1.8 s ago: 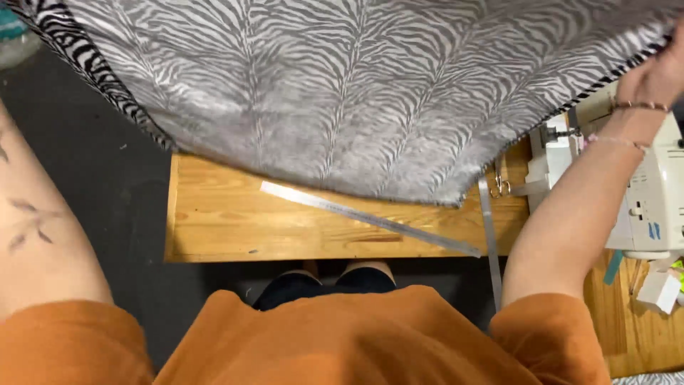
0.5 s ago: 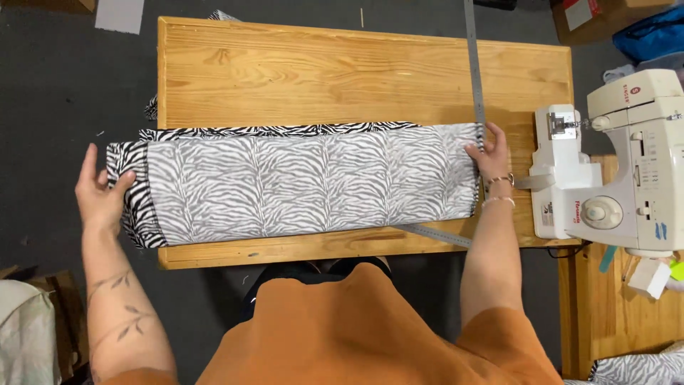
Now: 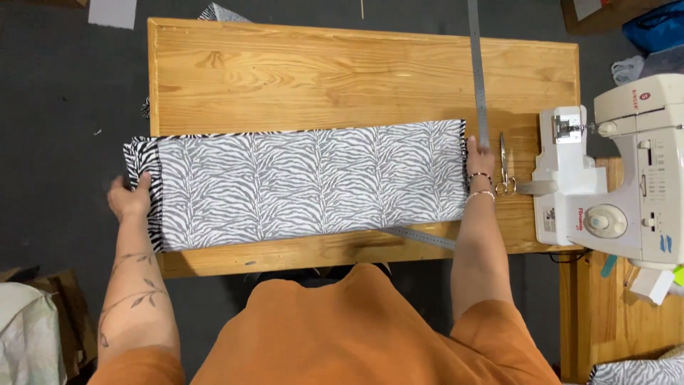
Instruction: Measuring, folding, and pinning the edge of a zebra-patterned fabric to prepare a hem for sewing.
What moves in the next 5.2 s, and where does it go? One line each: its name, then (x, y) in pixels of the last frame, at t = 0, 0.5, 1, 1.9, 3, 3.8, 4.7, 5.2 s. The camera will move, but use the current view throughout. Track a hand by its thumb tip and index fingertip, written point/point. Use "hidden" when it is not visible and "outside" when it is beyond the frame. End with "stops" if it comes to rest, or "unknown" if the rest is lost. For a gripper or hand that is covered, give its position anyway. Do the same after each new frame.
zebra-print fabric piece: (305, 184) (309, 173) (293, 178) (333, 183) (331, 162) (387, 162) (451, 175) (676, 325)
left hand: (147, 172)/(119, 176) (147, 182)/(140, 182) (138, 200)/(142, 215) (324, 213)/(317, 212) (410, 167)/(403, 175) (316, 161)/(310, 148) (351, 170)/(327, 164) (455, 226)/(461, 212)
right hand: (471, 137)/(470, 147) (459, 142)/(480, 112) (285, 185)/(293, 152) (299, 156)/(301, 139) (376, 194)/(371, 183) (425, 178)/(406, 171) (400, 174)/(414, 154) (580, 322)/(602, 315)

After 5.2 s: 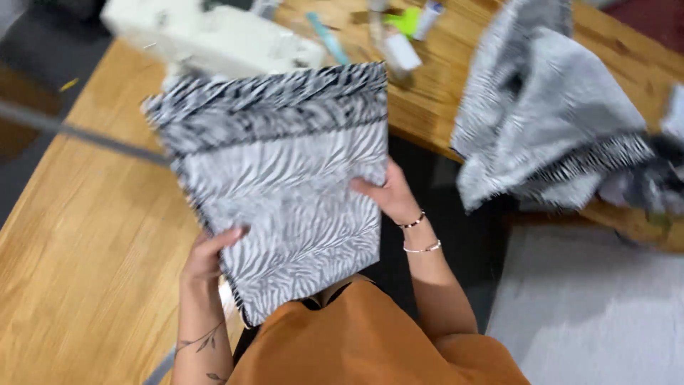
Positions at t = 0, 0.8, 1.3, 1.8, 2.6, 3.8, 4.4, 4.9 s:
zebra-print fabric piece: (286, 182) (608, 72) (596, 80) (602, 71) (586, 71) (564, 65) stops
zebra-print fabric piece: (545, 118) (545, 118) (545, 118) (545, 118) (545, 118) (468, 192) outside outside
left hand: (234, 238)/(235, 215) outside outside outside (577, 52)/(570, 31) (438, 200)/(417, 186) outside outside
right hand: (351, 183)/(358, 155) (618, 197)/(635, 189) (601, 202)/(608, 194) (621, 164)/(650, 155) (637, 74)/(631, 89) (596, 201)/(606, 193) (367, 382)/(346, 368) outside

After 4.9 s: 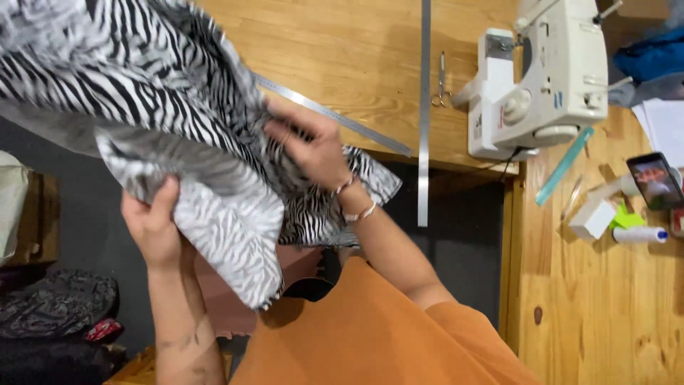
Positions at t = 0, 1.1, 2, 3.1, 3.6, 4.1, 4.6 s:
zebra-print fabric piece: (176, 134) (262, 15) (256, 19) (249, 16) (246, 10) (253, 4) outside
shorter steel ruler: (326, 112) hidden (384, 57) (415, 62) stops
left hand: (174, 179)/(157, 160) (338, 111)/(339, 71) (302, 110)/(309, 81) (253, 85)/(251, 60) (215, 38)/(224, 42) outside/(201, 8) outside
right hand: (267, 131)/(267, 103) (378, 151)/(386, 145) (397, 150)/(405, 156) (325, 95)/(332, 104) (330, 101)/(334, 103) (346, 100)/(356, 93) (349, 97)/(356, 68)

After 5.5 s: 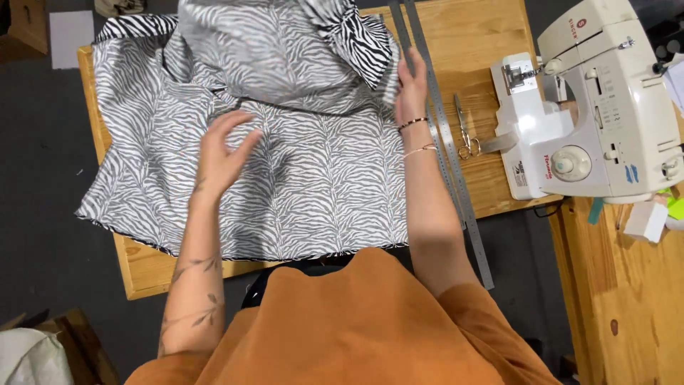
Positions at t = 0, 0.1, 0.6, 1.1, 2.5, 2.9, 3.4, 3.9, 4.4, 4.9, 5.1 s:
zebra-print fabric piece: (267, 134) (267, 138) (271, 133) (263, 94) (270, 126) (275, 129) stops
left hand: (260, 132)/(255, 118) (202, 151)/(190, 141) (121, 199)/(140, 211) (175, 136)/(160, 143) (135, 248)/(134, 254) (140, 244)/(124, 249) (141, 251)/(130, 252) (139, 249)/(132, 256) (143, 257)/(134, 259) stops
right hand: (401, 63)/(410, 47) (402, 80)/(423, 63) (393, 224)/(416, 221) (341, 108)/(349, 107) (439, 178)/(464, 171) (441, 178)/(464, 170) (440, 178)/(464, 171) (439, 177)/(461, 170) (438, 175)/(460, 169) (442, 174)/(463, 170) (445, 171)/(463, 171)

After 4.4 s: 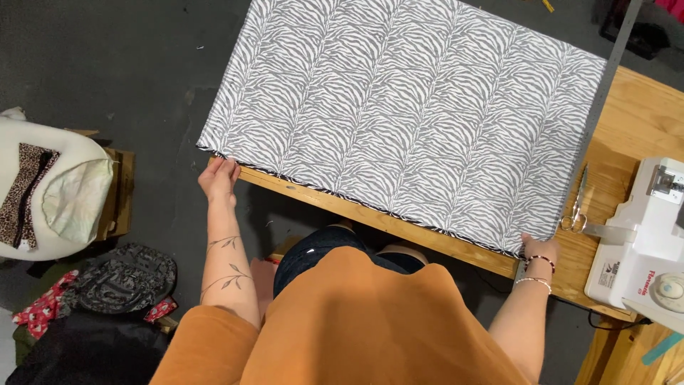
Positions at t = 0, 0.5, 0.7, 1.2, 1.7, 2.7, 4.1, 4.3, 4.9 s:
zebra-print fabric piece: (404, 115) (399, 118) (392, 112) (370, 102) (371, 98) (325, 74) (358, 109) (400, 113) (384, 110)
left hand: (232, 160)/(222, 157) (234, 163)/(224, 155) (232, 162)/(222, 157) (309, 138)/(304, 118) (421, 193)/(431, 165) (436, 176)/(440, 140) (424, 172)/(408, 120) (452, 186)/(449, 131) (452, 183)/(447, 129)
right hand: (520, 236)/(543, 242) (521, 236)/(542, 243) (522, 235)/(538, 244) (518, 238)/(538, 254) (526, 249)/(532, 249) (367, 226)/(368, 221) (415, 217)/(421, 201) (492, 239)/(516, 234) (488, 248)/(516, 242)

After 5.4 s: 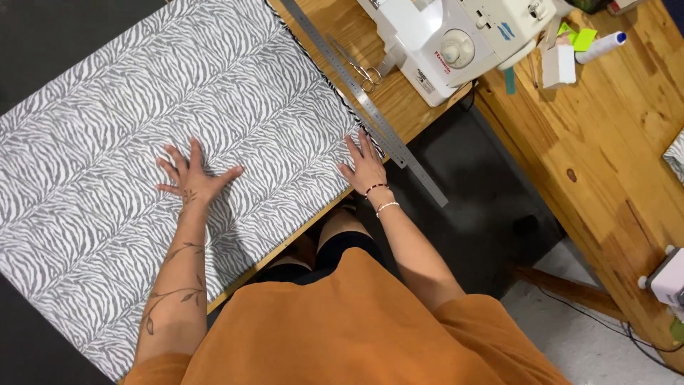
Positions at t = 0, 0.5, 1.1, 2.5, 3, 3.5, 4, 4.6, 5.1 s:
zebra-print fabric piece: (182, 166) (175, 177) (207, 180) stops
small translucent plastic pin box: (391, 61) (391, 61) (391, 61) (391, 61) (372, 57) (353, 54) (335, 50) (232, 151) (229, 146)
left hand: (241, 170)/(193, 140) (271, 188)/(239, 160) (287, 186)/(253, 159) (316, 230)/(302, 203) (272, 257)/(240, 241) (261, 251)/(223, 245) (259, 246)/(226, 237) (263, 226)/(241, 215) (241, 187)/(237, 172)
right hand: (340, 164)/(347, 136) (344, 166)/(347, 144) (320, 186)/(312, 167) (316, 208)/(310, 184) (323, 218)/(316, 194) unknown

